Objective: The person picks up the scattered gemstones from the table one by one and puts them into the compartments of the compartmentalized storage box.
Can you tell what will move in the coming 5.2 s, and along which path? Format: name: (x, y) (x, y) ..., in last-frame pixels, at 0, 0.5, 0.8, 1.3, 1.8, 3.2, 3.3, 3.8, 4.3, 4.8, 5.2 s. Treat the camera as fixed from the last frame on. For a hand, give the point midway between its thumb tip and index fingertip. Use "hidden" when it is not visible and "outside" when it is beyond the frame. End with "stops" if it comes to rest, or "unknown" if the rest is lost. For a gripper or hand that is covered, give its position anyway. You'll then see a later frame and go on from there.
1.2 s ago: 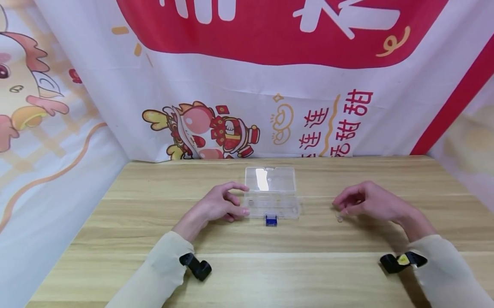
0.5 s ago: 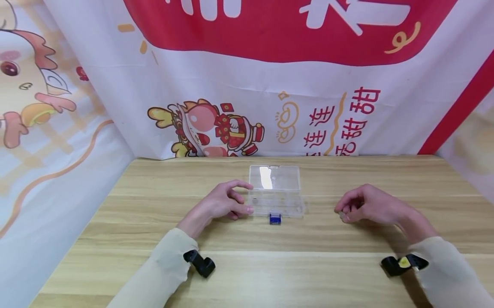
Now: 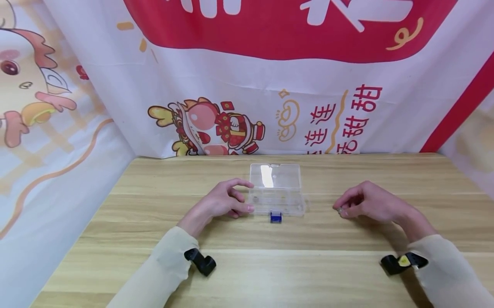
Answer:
small clear gemstone: (340, 211) (338, 209) (334, 205) (326, 190) (319, 185) (292, 194) (288, 195) (274, 200) (272, 203) stops
right hand: (332, 210) (331, 208) (329, 204) (322, 190) (315, 185) (290, 194) (285, 196) (271, 200) (268, 203) stops

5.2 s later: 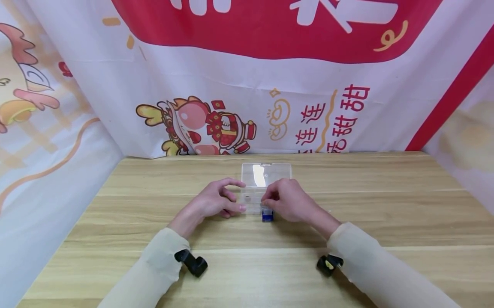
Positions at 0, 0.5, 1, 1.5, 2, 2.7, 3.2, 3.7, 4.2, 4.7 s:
small pale gemstone: hidden (329, 211) (329, 211) (329, 211) (329, 211) (329, 211) (327, 211) (317, 201) (299, 200) (284, 198)
right hand: (258, 203) (258, 203) (258, 202) (278, 194) (315, 202) (323, 211) (322, 211) (313, 201) (297, 202) (282, 199)

